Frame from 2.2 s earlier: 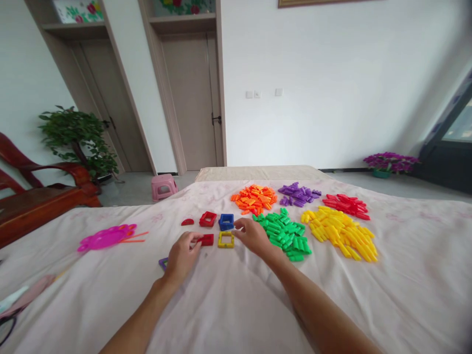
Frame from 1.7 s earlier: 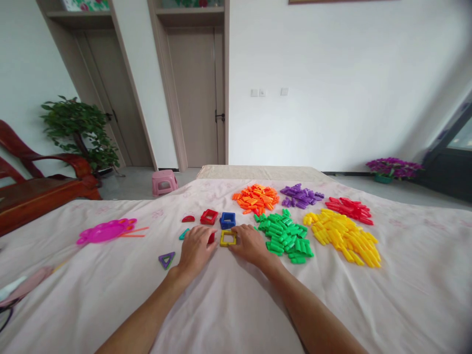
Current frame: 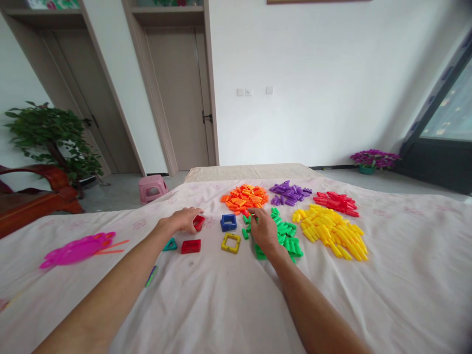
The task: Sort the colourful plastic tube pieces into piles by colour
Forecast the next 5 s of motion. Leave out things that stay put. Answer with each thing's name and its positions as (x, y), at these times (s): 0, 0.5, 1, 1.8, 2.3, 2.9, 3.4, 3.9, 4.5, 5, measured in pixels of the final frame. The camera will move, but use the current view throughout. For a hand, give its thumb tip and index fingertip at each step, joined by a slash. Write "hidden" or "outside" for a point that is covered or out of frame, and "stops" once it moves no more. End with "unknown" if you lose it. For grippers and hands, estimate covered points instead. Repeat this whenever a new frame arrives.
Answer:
red square magnetic tile stack: (198, 222) (198, 222) (212, 220) stops
red semicircle tile: (172, 227) (172, 227) (172, 227) (172, 227) (172, 227) (172, 227) (172, 227) (174, 226) (205, 205) (215, 210)
left hand: (194, 233)/(203, 216) (199, 232)/(197, 223) (208, 231)/(206, 214) (211, 235)/(210, 226) (216, 228)/(215, 219) (214, 228)/(209, 219) (210, 230)/(209, 211) (173, 231)/(172, 226) (205, 209)/(203, 207) (200, 207)/(200, 206)

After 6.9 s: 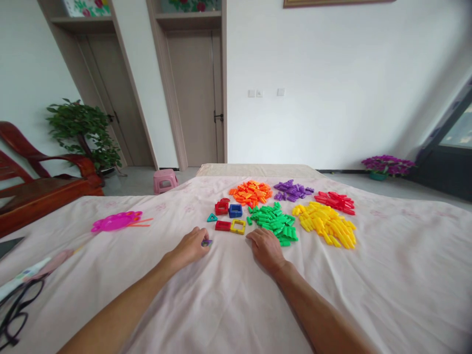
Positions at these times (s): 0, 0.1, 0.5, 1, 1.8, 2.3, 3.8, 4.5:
pink crab-shaped plate: (117, 221) (117, 221) (117, 221) (117, 221) (117, 221) (115, 221) (188, 217) (188, 217)
purple triangle tile: (206, 241) (218, 240) (226, 240) stops
orange straw: (139, 225) (139, 225) (139, 225) (156, 227) (199, 232) (203, 239) stops
left hand: (205, 246)/(207, 242) (217, 245)/(218, 240) (222, 230)/(217, 229) (151, 223)/(149, 219) (202, 219)/(199, 218) (130, 223)/(132, 221) (205, 233)/(208, 232) (183, 219)/(185, 225)

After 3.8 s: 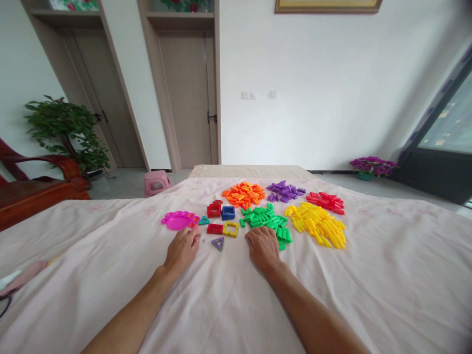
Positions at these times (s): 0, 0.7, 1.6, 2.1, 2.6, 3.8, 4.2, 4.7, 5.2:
left hand: (197, 237)/(199, 236) (173, 224)/(175, 229) (213, 234)/(218, 225) (208, 228)/(209, 217) (161, 234)/(162, 230) (159, 233)/(162, 233) (159, 233)/(162, 233) (160, 232)/(164, 231) (172, 231)/(174, 224)
right hand: (250, 239)/(246, 241) (250, 243)/(240, 243) (236, 240)/(227, 236) (241, 241)/(229, 233) (243, 242)/(232, 238) (249, 243)/(237, 242) (249, 244)/(236, 244) stops

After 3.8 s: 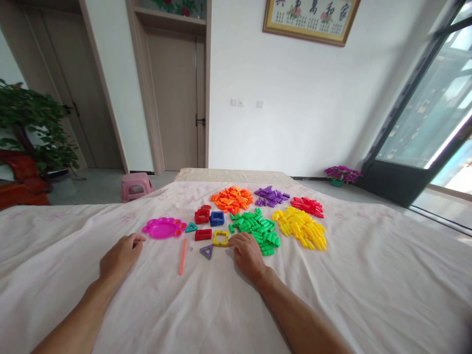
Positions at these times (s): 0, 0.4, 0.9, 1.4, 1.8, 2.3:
pink crab-shaped plate: (164, 228) (164, 228) (164, 228) (164, 228) (162, 227) (151, 227)
left hand: (140, 242)/(143, 241) (139, 242)/(143, 241) (141, 241)/(146, 239) (155, 239)/(157, 231) (157, 239)/(156, 239) (153, 237)/(151, 240)
right hand: (239, 248)/(226, 248) (239, 250)/(226, 250) (238, 250)/(226, 252) (237, 249)/(225, 252) (236, 248)/(224, 250) (225, 249)/(220, 236)

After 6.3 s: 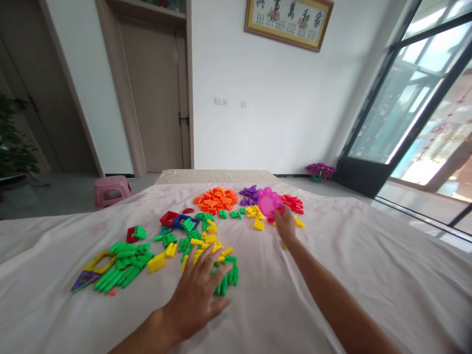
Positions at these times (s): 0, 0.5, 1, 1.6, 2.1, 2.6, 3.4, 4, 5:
pink crab-shaped plate: (270, 205) (298, 214) (234, 218) (276, 204) (236, 216) (300, 236) (269, 229) (244, 224) (243, 224)
pile of yellow tube pieces: (206, 246) (210, 235) (225, 234) (222, 241) (220, 238) (199, 246) stops
left hand: (225, 294)/(229, 267) (197, 258)/(200, 247) (187, 256)/(188, 245) (188, 255)/(190, 242) (186, 254)/(188, 242) (168, 260)/(173, 248) (163, 259)/(165, 249) (163, 258)/(170, 253) (169, 257)/(176, 246)
right hand: (278, 212)/(279, 205) (300, 220)/(302, 218) (248, 221)/(246, 212) (282, 209)/(285, 205) (248, 219)/(245, 209) (309, 241)/(309, 236) unknown

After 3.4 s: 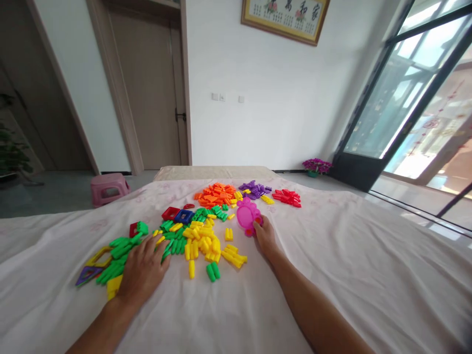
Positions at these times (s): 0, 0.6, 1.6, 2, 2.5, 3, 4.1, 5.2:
pink crab-shaped plate: (268, 222) (244, 217) stops
pile of green tube pieces: (120, 255) (120, 255) (120, 255) (120, 255) (120, 255) (120, 255) (124, 260) (148, 263)
pile of yellow tube pieces: (203, 241) (203, 241) (203, 241) (203, 241) (203, 241) (202, 240) (171, 245) (189, 244)
left hand: (167, 252)/(168, 242) (167, 251)/(173, 247) (172, 250)/(178, 239) (170, 246)/(172, 236) (164, 240)/(168, 227) (209, 266)/(212, 241) (155, 222)/(159, 220) (141, 219)/(143, 212)

